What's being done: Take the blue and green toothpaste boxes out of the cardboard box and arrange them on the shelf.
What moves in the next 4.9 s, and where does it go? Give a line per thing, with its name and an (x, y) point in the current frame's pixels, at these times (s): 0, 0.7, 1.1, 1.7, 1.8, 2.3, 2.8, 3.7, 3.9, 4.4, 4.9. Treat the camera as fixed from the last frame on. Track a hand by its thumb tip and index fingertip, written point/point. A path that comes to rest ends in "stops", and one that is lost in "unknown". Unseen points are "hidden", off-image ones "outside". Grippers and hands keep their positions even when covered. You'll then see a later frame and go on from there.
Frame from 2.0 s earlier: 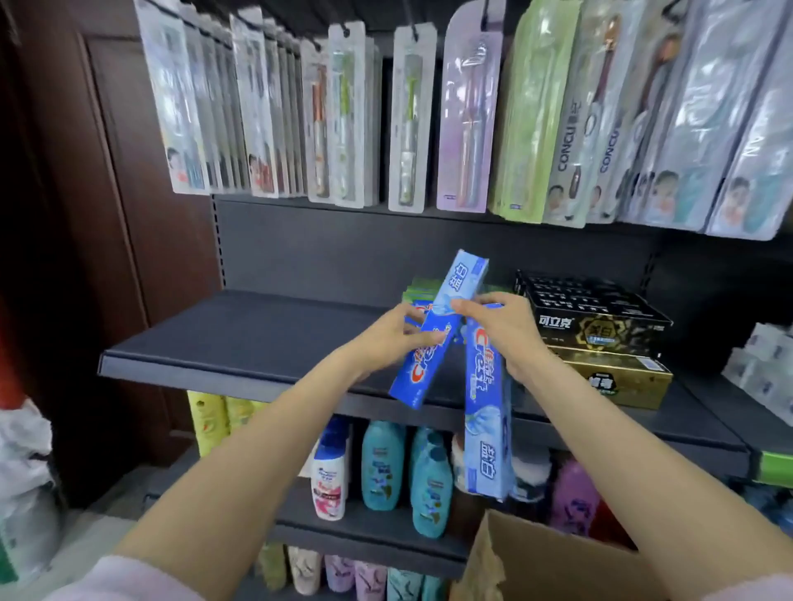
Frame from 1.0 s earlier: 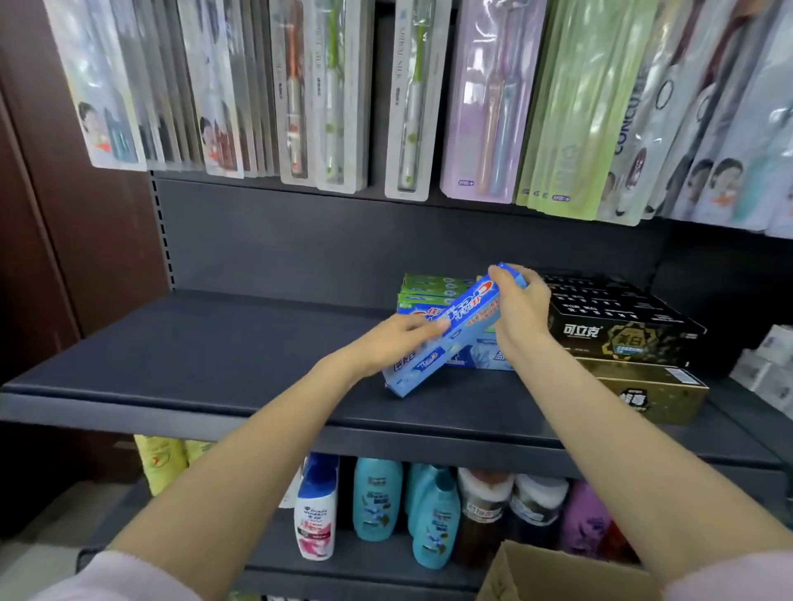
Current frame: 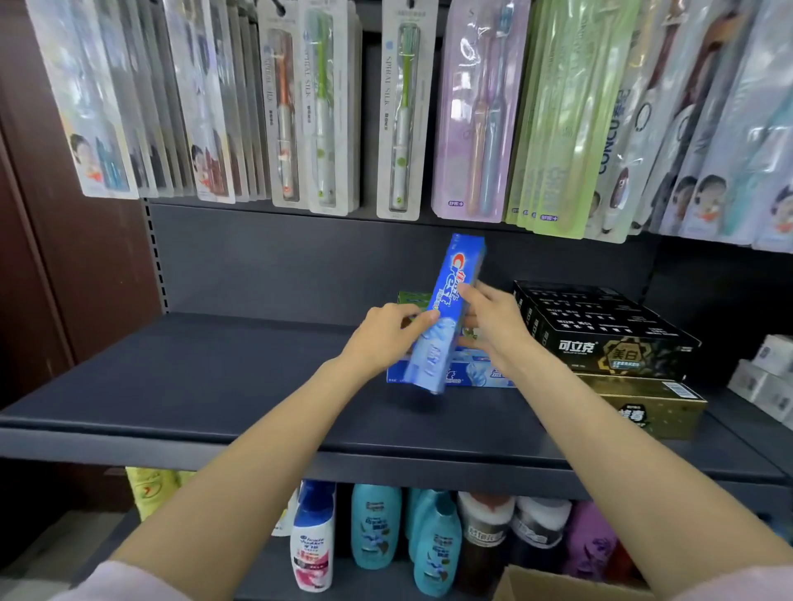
blue Crest toothpaste box: (446, 313) (458, 340) (455, 340) stops
left hand: (433, 311)/(424, 332) (400, 332)/(395, 315) (399, 350)/(378, 319) (563, 540)/(568, 556) (584, 579)/(588, 594) outside outside outside outside outside outside
right hand: (458, 288)/(447, 287) (451, 357)/(427, 312) (461, 351)/(451, 326) (613, 505)/(592, 493) (629, 550)/(607, 538) outside outside outside outside outside outside

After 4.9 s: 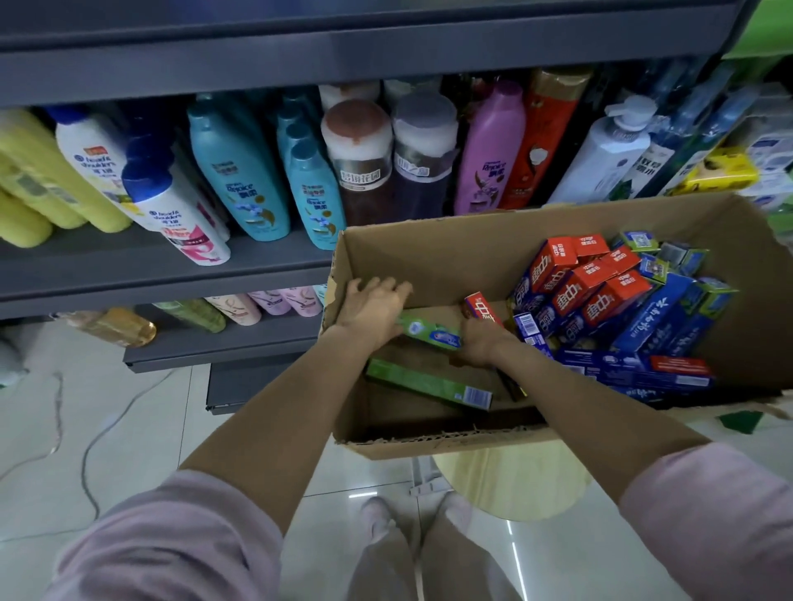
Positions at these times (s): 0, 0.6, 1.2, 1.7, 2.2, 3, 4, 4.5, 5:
green and blue Crest toothpaste box: (421, 330) (425, 331) (447, 323) (441, 323) (448, 299) (439, 192) outside outside outside
green and blue Crest toothpaste box: (429, 384) (423, 386) (406, 373) (368, 364) (400, 328) (362, 200) outside outside outside
left hand: (405, 321)/(411, 286) (394, 393)/(408, 351) (420, 365)/(405, 354) (381, 362)/(367, 355) (407, 348)/(404, 326) (385, 180)/(367, 165) outside outside outside
right hand: (450, 360)/(463, 342) (450, 360)/(465, 342) (446, 313)/(455, 318) (439, 313)/(445, 324) (427, 312)/(431, 296) (429, 184)/(421, 175) outside outside outside

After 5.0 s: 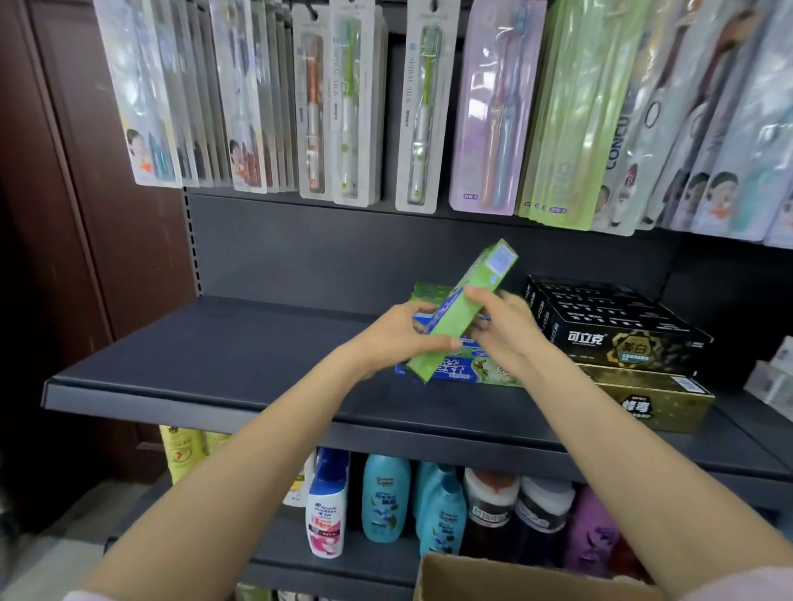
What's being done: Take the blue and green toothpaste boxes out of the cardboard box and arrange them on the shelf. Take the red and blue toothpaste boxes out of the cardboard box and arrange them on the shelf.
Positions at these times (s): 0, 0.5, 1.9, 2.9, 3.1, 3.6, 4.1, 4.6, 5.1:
green and blue Crest toothpaste box: (461, 310) (465, 311) (465, 339) stops
red and blue toothpaste box: outside outside outside outside outside outside outside outside (199, 473)
red and blue toothpaste box: hidden hidden hidden outside outside outside outside (436, 570) (321, 389)
left hand: (462, 346)/(454, 318) (442, 347)/(431, 313) (442, 337)/(447, 307) outside outside outside outside/(502, 549) (409, 468)/(384, 468) (306, 333)/(291, 340)
right hand: (463, 289)/(459, 289) (470, 301)/(469, 300) (480, 348)/(475, 314) outside outside outside outside/(574, 545) (451, 426)/(432, 437) (312, 373)/(310, 369)

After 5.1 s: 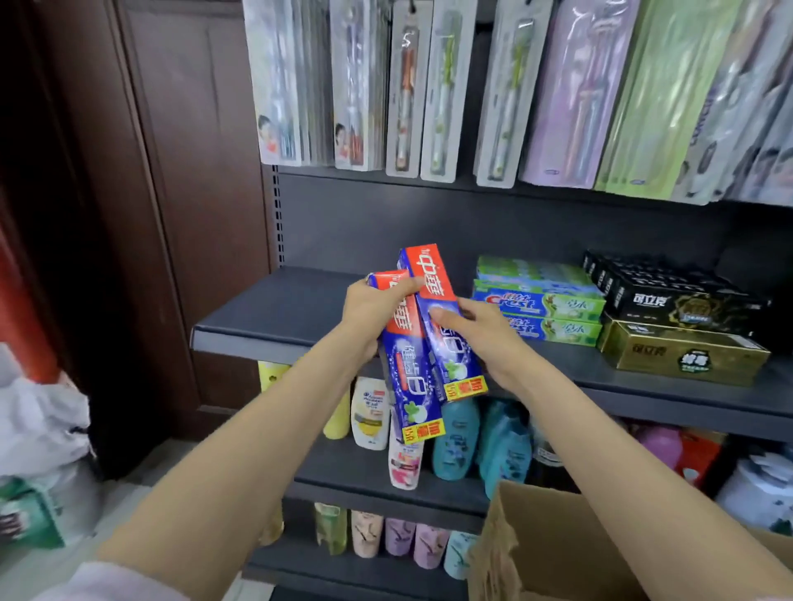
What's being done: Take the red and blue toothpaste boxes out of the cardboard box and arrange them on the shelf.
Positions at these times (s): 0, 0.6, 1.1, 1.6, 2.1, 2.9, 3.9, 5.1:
red and blue toothpaste box: (406, 356) (383, 274) (375, 262) (374, 257) (412, 229) (428, 247) (421, 249) (429, 250)
red and blue toothpaste box: (442, 322) (408, 244) (420, 266) (424, 274) stops
left hand: (424, 280)/(408, 286) (372, 220)/(362, 238) (362, 213)/(353, 234) (353, 208)/(352, 232) (387, 234)/(379, 216) (387, 243)/(386, 238) (397, 245)/(399, 233) (686, 539)/(683, 530)
right hand: (431, 312)/(424, 310) (398, 245)/(407, 226) (422, 264)/(423, 258) (374, 220)/(375, 236) (427, 230)/(415, 214) (432, 251)/(426, 232) (439, 253)/(435, 238) (749, 568)/(736, 565)

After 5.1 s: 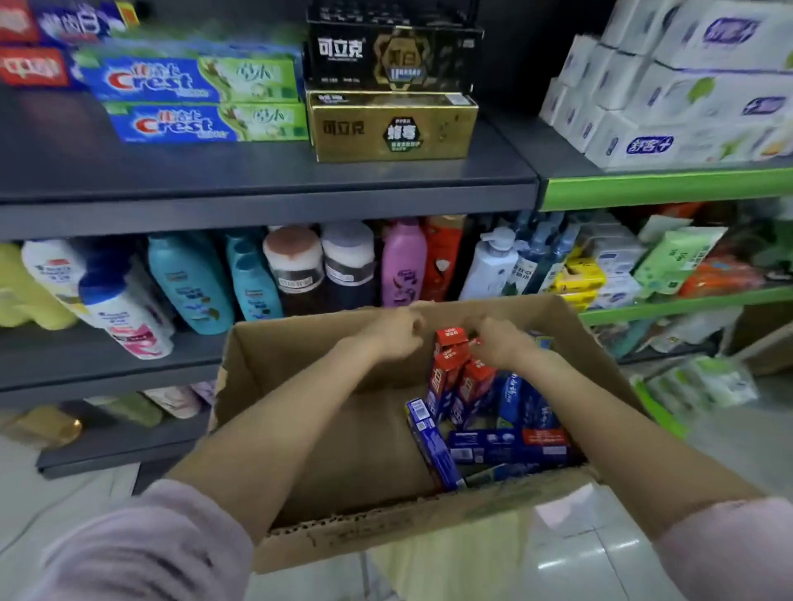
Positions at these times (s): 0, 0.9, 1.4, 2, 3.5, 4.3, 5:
red and blue toothpaste box: (451, 347) (449, 358) (412, 349) (203, 285) outside (66, 83) (66, 83)
red and blue toothpaste box: (444, 379) (442, 380) (348, 373) (17, 395) outside outside outside
left hand: (417, 337)/(423, 328) (436, 373)/(436, 349) (343, 285)/(355, 289) (72, 201)/(106, 253) outside outside outside
right hand: (469, 344)/(466, 343) (456, 355)/(449, 333) (401, 300)/(398, 283) (167, 147)/(164, 177) outside outside outside

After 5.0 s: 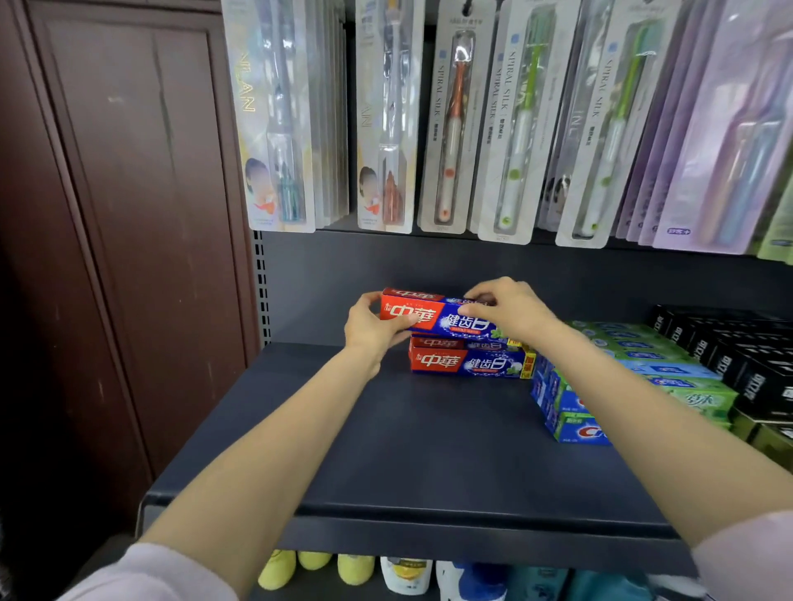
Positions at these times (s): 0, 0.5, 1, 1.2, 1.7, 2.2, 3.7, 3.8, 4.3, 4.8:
red and blue toothpaste box: (446, 315) (469, 331) stops
pair of red and blue toothpaste boxes: outside outside outside outside outside outside outside outside (527, 419) (430, 371)
pair of red and blue toothpaste boxes: outside outside outside outside outside outside outside outside (582, 393) (473, 342)
left hand: (414, 313)/(385, 296) (433, 331)/(416, 325) (496, 366)/(485, 352) (615, 440)/(618, 445) outside outside outside outside (448, 307)/(455, 336) (381, 296)/(374, 320)
right hand: (459, 306)/(464, 298) (495, 341)/(489, 301) (533, 347)/(530, 329) (669, 423)/(656, 430) outside outside outside outside (530, 346)/(531, 354) (451, 350)/(435, 325)

